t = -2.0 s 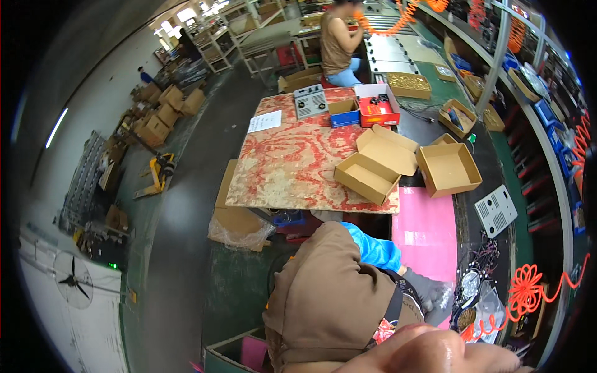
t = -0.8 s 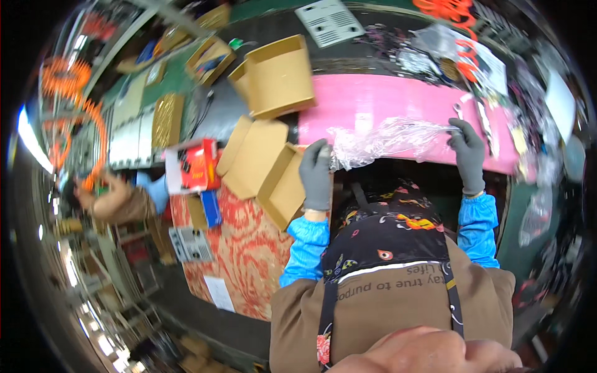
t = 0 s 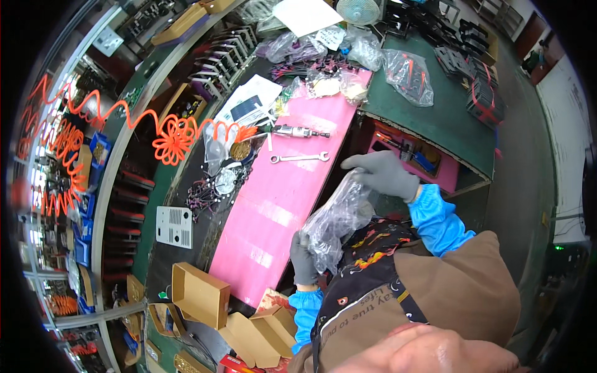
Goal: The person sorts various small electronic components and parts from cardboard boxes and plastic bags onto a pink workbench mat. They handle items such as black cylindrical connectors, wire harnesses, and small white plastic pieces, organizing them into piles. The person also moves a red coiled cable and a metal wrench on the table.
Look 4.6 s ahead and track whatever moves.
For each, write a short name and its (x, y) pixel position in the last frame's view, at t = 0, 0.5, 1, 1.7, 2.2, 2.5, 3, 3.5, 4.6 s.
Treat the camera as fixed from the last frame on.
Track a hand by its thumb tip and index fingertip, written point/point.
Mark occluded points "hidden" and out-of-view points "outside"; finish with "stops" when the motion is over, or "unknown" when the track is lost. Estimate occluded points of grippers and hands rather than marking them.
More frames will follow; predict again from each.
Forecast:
large clear plastic bag: (338, 219) (351, 159) (458, 83) (462, 83) (462, 83) (462, 83) (462, 83) (462, 83) (346, 95)
small parts bag with yellow label: (354, 89) (354, 89) (354, 89) (374, 91) (374, 73) (374, 71) (359, 70) (344, 91) (331, 97)
left hand: (305, 233)/(314, 229) (342, 164)/(344, 161) (391, 124)/(376, 118) (384, 89)/(381, 88) (318, 110)/(313, 110) (301, 96)/(294, 88) (304, 99)/(298, 96) (338, 70)/(338, 75) (296, 67)/(309, 75)
right hand: (357, 176)/(350, 165) (367, 185)/(354, 153) (456, 94)/(458, 80) (381, 89)/(380, 78) (386, 63)/(381, 60) (382, 55)/(376, 54) (364, 54)/(356, 51) (395, 75)/(397, 68) (372, 91)/(365, 87)

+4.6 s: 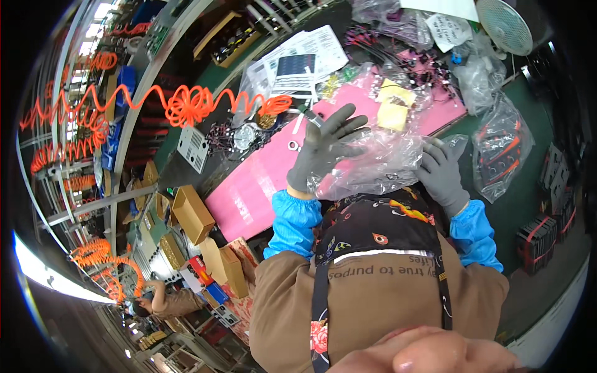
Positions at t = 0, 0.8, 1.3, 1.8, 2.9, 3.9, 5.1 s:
large clear plastic bag: (381, 163) (324, 152) (311, 119) (372, 115) (295, 127) (362, 147) (358, 138)
small parts bag with yellow label: (392, 116) (392, 116) (392, 116) (392, 116) (388, 109) (364, 152) (350, 131)
small parts bag with yellow label: (396, 94) (396, 94) (396, 94) (396, 94) (396, 94) (396, 94) (417, 88)
left hand: (309, 126)/(351, 109) (290, 173)/(290, 164) (276, 150)/(272, 141) (341, 135)/(334, 122) (278, 155)/(285, 146) (350, 136)/(356, 138) (329, 128)/(343, 126)
right hand: (421, 172)/(416, 164) (333, 150)/(325, 137) (332, 162)/(320, 143) (398, 129)/(399, 112) (378, 142)/(376, 109) (370, 143)/(370, 141) (430, 103)/(432, 90)

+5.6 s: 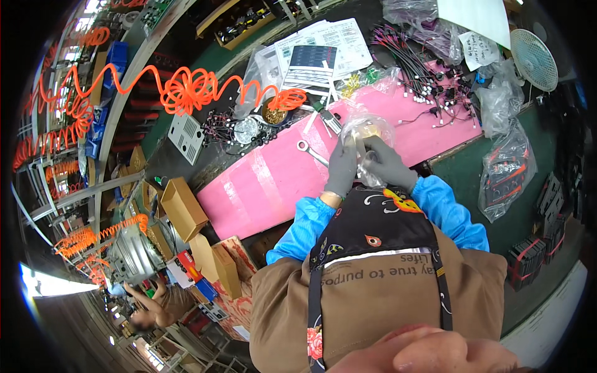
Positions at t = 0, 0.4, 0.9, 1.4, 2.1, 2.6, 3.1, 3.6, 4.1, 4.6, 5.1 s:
large clear plastic bag: (368, 140) (367, 137) (374, 155) (387, 155) (387, 155) (387, 155) (381, 141) (387, 116) (381, 100) (403, 117) (392, 128)
bunch of round black connectors with thin wires: (450, 93) (450, 93) (450, 93) (450, 93) (451, 94) (437, 94) (454, 80) (464, 104) (389, 125) (398, 131) (401, 119)
round black connector with thin wire: hidden hidden hidden hidden hidden hidden hidden hidden (449, 105) (449, 105) (432, 113)
left hand: (355, 141)/(353, 133) (356, 155)/(357, 139) (343, 149)/(347, 143) (421, 109)/(426, 75) (446, 97)/(445, 88) (429, 117)/(432, 88) (365, 140)/(359, 131) (373, 98)/(369, 104) (389, 105)/(384, 103) (395, 115)/(389, 105) (378, 118)/(381, 118)
right hand: (365, 160)/(361, 144) (352, 141)/(351, 136) (448, 129)/(447, 109) (459, 119)/(460, 82) (459, 111)/(454, 79) (451, 101)/(439, 86) (465, 88)/(462, 72) (454, 111)/(448, 86) (380, 127)/(377, 119) (386, 123)/(379, 110) (428, 118)/(437, 93)

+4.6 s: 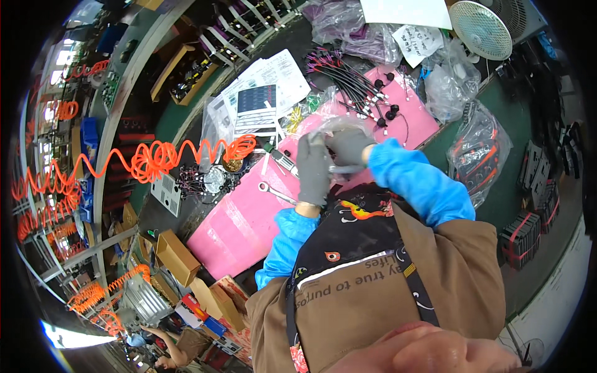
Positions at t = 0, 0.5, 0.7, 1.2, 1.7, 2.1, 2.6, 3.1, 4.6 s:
large clear plastic bag: (343, 142) (332, 157) (332, 154) (331, 157) (340, 161) (322, 154) (326, 153) (327, 152) (320, 153)
bunch of round black connectors with thin wires: (341, 157) (330, 148) (327, 147) (324, 154) (323, 151) (323, 149) (326, 142) (323, 144) (309, 145)
round black connector with thin wire: (392, 113) (381, 123) (392, 128) (407, 120) (337, 156) hidden hidden hidden hidden
left hand: (327, 148)/(322, 138) (308, 157)/(313, 154) (302, 153)/(306, 152) (300, 157)/(306, 155) (321, 156)/(326, 153) (283, 155)/(292, 148) (291, 146)/(297, 142) (292, 150)/(297, 145) (277, 155)/(286, 150)
right hand: (329, 153)/(320, 140) (377, 130)/(381, 102) (391, 132)/(391, 120) (411, 124)/(410, 116) (334, 156)/(327, 152) (356, 129)/(344, 122) (404, 92)/(394, 69) (397, 96)/(397, 95) (345, 100)/(347, 70)

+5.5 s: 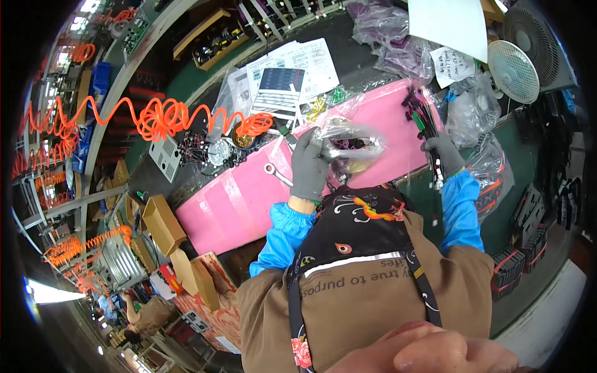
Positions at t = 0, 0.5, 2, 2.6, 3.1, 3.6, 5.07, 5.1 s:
large clear plastic bag: (351, 147) (353, 150) (355, 151) (361, 156) (351, 154) (337, 142) (385, 175) (385, 176)
bundle of black cables with white plugs: (427, 132) (451, 117) (447, 129) (403, 167) (428, 170) (420, 162) (398, 186) (394, 182)
left hand: (319, 144)/(322, 131) (322, 126)/(330, 137) (332, 120)/(338, 119) (349, 132)/(354, 130) (317, 124)/(329, 139) (301, 121)/(319, 124) (383, 172)/(383, 164) (384, 172)/(384, 161)
right hand: (428, 146)/(422, 139) (443, 144)/(437, 109) (440, 141)/(431, 119) (378, 172)/(368, 158) (411, 171)/(392, 148) (404, 166)/(385, 163) (374, 180)/(365, 168) (373, 177)/(363, 165)

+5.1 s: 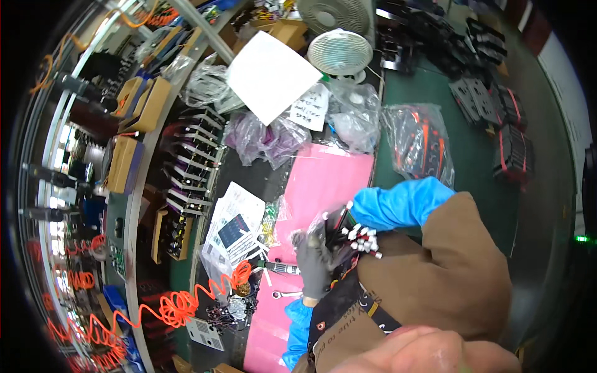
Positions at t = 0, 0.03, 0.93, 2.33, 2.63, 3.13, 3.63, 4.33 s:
large clear plastic bag: (325, 238) (323, 239) (318, 252) (296, 259) (298, 264) (302, 266) (300, 257) (284, 275)
bundle of black cables with white plugs: (347, 231) (342, 232) (335, 250) (314, 253) (318, 255) (319, 260) (309, 248) hidden
small clear bags of yellow and green parts: (271, 222) (271, 222) (271, 222) (270, 223) (270, 234) (282, 203) (300, 215) hidden
left hand: (318, 239)/(319, 232) (316, 239)/(316, 230) (293, 262)/(310, 261) (283, 269)/(294, 264) (294, 269)/(304, 263) (292, 274)/(303, 266) (274, 256)/(281, 247) (274, 260)/(278, 252)
right hand: (325, 246)/(313, 245) (322, 246)/(310, 244) (348, 241)/(333, 231) (275, 214)/(272, 215) (275, 237)/(262, 234) (267, 206)/(266, 208) (291, 204)/(296, 207) (299, 252)/(294, 250)

